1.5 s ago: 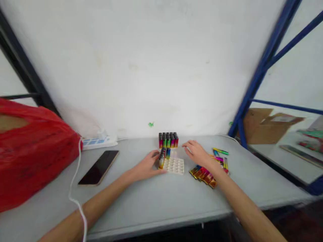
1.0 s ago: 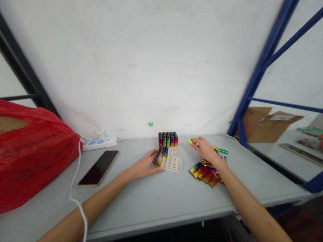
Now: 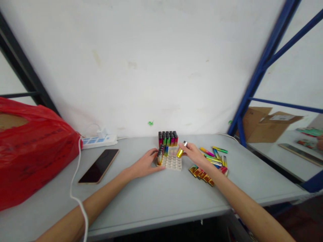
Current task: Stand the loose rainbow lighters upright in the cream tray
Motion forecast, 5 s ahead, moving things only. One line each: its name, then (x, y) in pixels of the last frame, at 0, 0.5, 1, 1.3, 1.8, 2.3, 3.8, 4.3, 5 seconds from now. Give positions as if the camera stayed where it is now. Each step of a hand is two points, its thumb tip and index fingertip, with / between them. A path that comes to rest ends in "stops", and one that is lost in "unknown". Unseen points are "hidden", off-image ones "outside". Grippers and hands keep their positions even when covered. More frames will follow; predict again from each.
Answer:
silver-gold lighter: (182, 150) (181, 147) (181, 148) (176, 156) (168, 153) stops
green-gold lighter: (219, 149) (219, 149) (219, 149) (219, 149) (219, 149) (219, 149) (218, 148) (187, 131) (180, 140)
right hand: (178, 143)/(179, 152) (178, 144)/(179, 150) (177, 146)/(184, 154) (171, 149)/(175, 156) (167, 151)/(170, 156) (174, 150)/(175, 154) (216, 149)/(214, 147) (184, 134)/(187, 129) (175, 138)/(176, 144)

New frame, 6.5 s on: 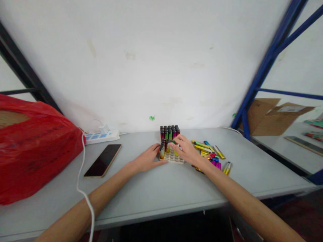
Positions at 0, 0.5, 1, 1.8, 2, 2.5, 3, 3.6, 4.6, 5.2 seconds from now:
green-gold lighter: (175, 147) (169, 149) (168, 148) (168, 148) (168, 148) (168, 148) (168, 148) hidden hidden hidden
green-gold lighter: hidden hidden (195, 143) (197, 141) (197, 135) (188, 140) (182, 143) (169, 152) stops
magenta-gold lighter: hidden hidden hidden hidden hidden hidden hidden (196, 142) (193, 133) (183, 138)
right hand: (170, 143)/(175, 148) (166, 149)/(170, 151) (191, 137)/(192, 140) (195, 144)/(195, 144) (192, 137)/(194, 137) (184, 133)/(190, 143) (179, 135)/(176, 141) (166, 153)/(169, 152) (190, 133)/(190, 133) (182, 135)/(180, 136)

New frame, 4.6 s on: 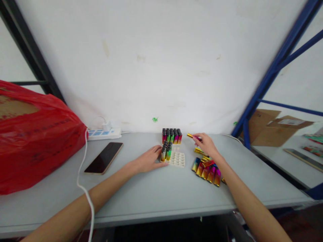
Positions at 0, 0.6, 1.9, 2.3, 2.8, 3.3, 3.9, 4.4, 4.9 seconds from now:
magenta-gold lighter: (194, 138) (185, 141) (171, 155) (172, 156) (170, 155) (167, 157) stops
blue-gold lighter: (210, 152) (210, 152) (210, 152) (210, 152) (210, 152) (210, 152) (203, 143) (197, 139) (185, 146)
right hand: (192, 138)/(191, 137) (185, 138)/(182, 139) (170, 153)/(175, 159) (168, 156)/(172, 158) (166, 159)/(173, 162) (209, 149)/(211, 148) (199, 144)/(200, 145) (192, 134)/(196, 143) unknown

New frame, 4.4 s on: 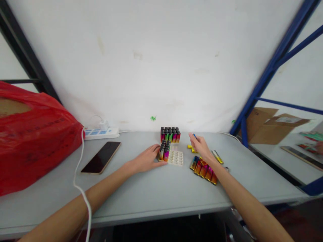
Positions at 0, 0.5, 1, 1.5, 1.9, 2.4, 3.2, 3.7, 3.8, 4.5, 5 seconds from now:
blue-gold lighter: (195, 137) (183, 144) (174, 149) (172, 149) (172, 149) (172, 149) (172, 149) hidden hidden hidden hidden
green-gold lighter: (192, 147) (192, 147) (192, 147) (192, 147) (193, 141) (189, 142) (184, 143) (175, 150) (174, 151) stops

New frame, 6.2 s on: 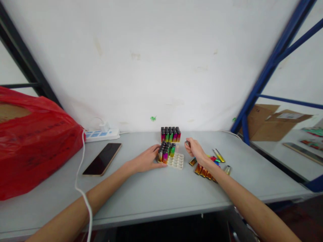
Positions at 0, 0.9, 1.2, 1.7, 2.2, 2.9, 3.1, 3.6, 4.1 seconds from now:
silver-gold lighter: (188, 144) (174, 153) stops
magenta-gold lighter: (216, 171) (216, 171) (216, 171) (216, 171) (216, 171) (216, 171) (216, 171) (214, 157) (191, 136)
blue-gold lighter: (193, 162) (193, 162) (193, 162) (193, 162) (189, 153) stops
red-gold lighter: hidden hidden hidden (199, 167) (191, 159) stops
magenta-gold lighter: hidden hidden hidden (204, 170) (195, 161) stops
right hand: (185, 137)/(190, 147) (173, 149)/(177, 153) (171, 151)/(177, 155) (204, 169)/(200, 156) (193, 159)/(196, 145) (219, 161)/(214, 156) (218, 170)/(214, 164) (214, 158)/(212, 158) (189, 128)/(188, 133)

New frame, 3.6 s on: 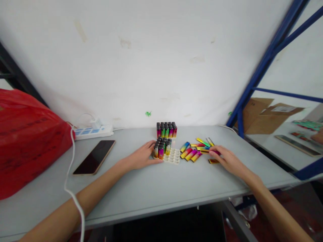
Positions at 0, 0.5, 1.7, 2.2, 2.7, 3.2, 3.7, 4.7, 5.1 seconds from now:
magenta-gold lighter: (210, 152) (188, 131) (175, 146) (168, 150) stops
red-gold lighter: (196, 156) (196, 156) (196, 156) (196, 156) (196, 156) (196, 156) (197, 144) (177, 139) (178, 139)
right hand: (210, 152)/(208, 153) (185, 123)/(184, 128) (172, 143)/(176, 145) (166, 152)/(170, 151) (177, 141)/(179, 145) (200, 157)/(196, 156) (198, 147)/(195, 147) (176, 128)/(178, 143) (176, 130)/(176, 144)

